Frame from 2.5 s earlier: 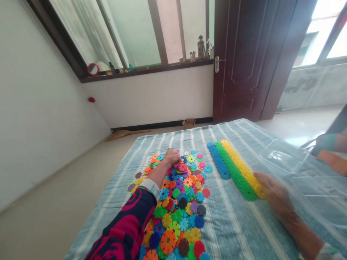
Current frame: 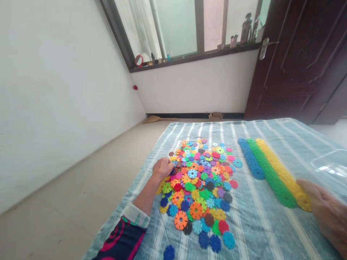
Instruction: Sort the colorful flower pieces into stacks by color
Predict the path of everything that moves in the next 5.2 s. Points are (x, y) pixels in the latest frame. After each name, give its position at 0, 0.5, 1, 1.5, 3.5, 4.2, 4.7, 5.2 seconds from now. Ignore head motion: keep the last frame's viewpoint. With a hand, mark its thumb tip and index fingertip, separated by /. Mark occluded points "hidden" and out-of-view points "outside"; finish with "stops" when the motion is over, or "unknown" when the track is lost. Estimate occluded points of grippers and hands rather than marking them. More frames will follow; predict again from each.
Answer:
blue flower piece: hidden hidden (178, 168) (182, 167) (257, 171) (258, 171) hidden hidden
blue flower piece: hidden hidden hidden hidden hidden (216, 180) (248, 173) (256, 169)
left hand: (172, 165)/(171, 167) (177, 166)/(176, 161) (181, 166)/(182, 162) (183, 164)/(185, 162) unknown
right hand: (303, 183)/(297, 182) (303, 183)/(296, 182) (253, 187)/(252, 179) (189, 170)/(185, 164) (260, 165)/(256, 165) (216, 185)/(213, 181) (251, 171)/(246, 171) (260, 168)/(255, 167)

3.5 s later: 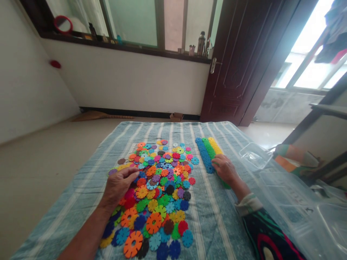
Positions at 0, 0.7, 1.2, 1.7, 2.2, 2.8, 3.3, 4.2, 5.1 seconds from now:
blue flower piece: hidden (177, 187) (205, 173) (210, 168) (211, 169) (212, 169) (212, 169) (213, 171) hidden
blue flower piece: hidden hidden (170, 188) (169, 188) (170, 185) (165, 186) (171, 186) (179, 186) (213, 171)
right hand: (213, 163)/(210, 164) (177, 193)/(174, 189) (207, 170)/(203, 171) (213, 166)/(209, 166) (209, 171)/(206, 163) (211, 173)/(209, 165) (212, 172)/(208, 165) (184, 185)/(184, 187) (215, 168)/(215, 172)

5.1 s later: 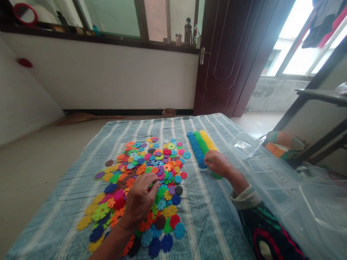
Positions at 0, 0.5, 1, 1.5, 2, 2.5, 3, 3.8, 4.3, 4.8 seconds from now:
blue flower piece: hidden hidden (200, 165) (192, 173) (194, 176) (203, 163) (203, 164) (199, 159) stops
left hand: (157, 181)/(159, 180) (195, 165)/(193, 169) (198, 164)/(196, 166) (191, 172)/(188, 176) (193, 181)/(190, 180) stops
right hand: (206, 162)/(205, 166) (211, 156)/(209, 158) (211, 155)/(210, 156) (199, 175)/(196, 179) (195, 181)/(195, 184) (204, 173)/(204, 166) (204, 170)/(204, 166) (201, 163)/(200, 166) (202, 159)/(202, 160) (203, 156)/(202, 159)

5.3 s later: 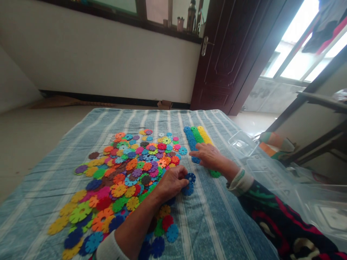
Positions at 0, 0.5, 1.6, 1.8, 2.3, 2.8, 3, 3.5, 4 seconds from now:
dark blue flower piece: (191, 178) (191, 178) (191, 178) (190, 174) (201, 158) stops
right hand: (199, 159)/(191, 156) (198, 161)/(194, 158) (195, 163)/(193, 157) (192, 172)/(191, 169) (202, 156)/(202, 161) (201, 154)/(200, 156) (201, 160)/(200, 157) (198, 164)/(198, 157) (199, 163)/(198, 157)

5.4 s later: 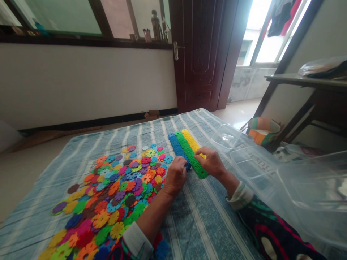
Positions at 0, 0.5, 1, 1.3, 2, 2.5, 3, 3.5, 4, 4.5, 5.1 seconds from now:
blue flower piece: (187, 165) (186, 166) (187, 166) (186, 166) (187, 171) (187, 175) (187, 175) (187, 175) (187, 175) (187, 175) hidden
blue flower piece: hidden hidden hidden hidden hidden hidden hidden (100, 199) (137, 206) (156, 212) (186, 170)
left hand: (182, 167)/(189, 166) (185, 171)/(182, 166) (185, 170)/(184, 166) (186, 171)/(183, 166) (173, 182)/(172, 181) (116, 194)/(114, 194) (101, 196)/(104, 193) (106, 201)/(104, 199) (142, 207)/(142, 211) (153, 214)/(155, 214) (152, 208)/(156, 209)
right hand: (196, 155)/(195, 157) (194, 159)/(193, 161) (194, 159)/(194, 161) (194, 160)/(193, 162) (179, 185)/(179, 187) (164, 216)/(165, 222) (164, 214)/(162, 220) (162, 215)/(162, 222) (165, 205)/(162, 197) (167, 201)/(166, 204) (191, 165)/(190, 169)

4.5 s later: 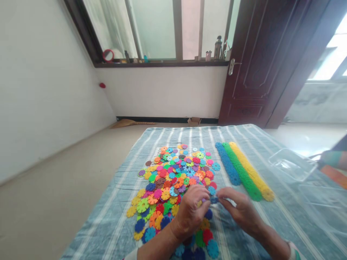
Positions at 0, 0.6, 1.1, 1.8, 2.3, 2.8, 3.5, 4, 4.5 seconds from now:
blue flower piece: (214, 200) (236, 177) (235, 180) (236, 182) stops
left hand: (208, 201)/(211, 202) (207, 196)/(209, 199) (206, 196)/(208, 200) (209, 203)/(210, 209) (192, 189)/(189, 183) (193, 190)/(193, 185) (181, 171)/(179, 171) (167, 159)/(165, 155) (167, 155)/(169, 149)
right hand: (221, 196)/(218, 199) (241, 174)/(239, 177) (240, 173)/(238, 174) (236, 184)/(235, 179) (224, 192)/(222, 191) (219, 199)/(218, 206) (218, 201)/(219, 208) (218, 199)/(219, 207) (217, 197)/(219, 206)

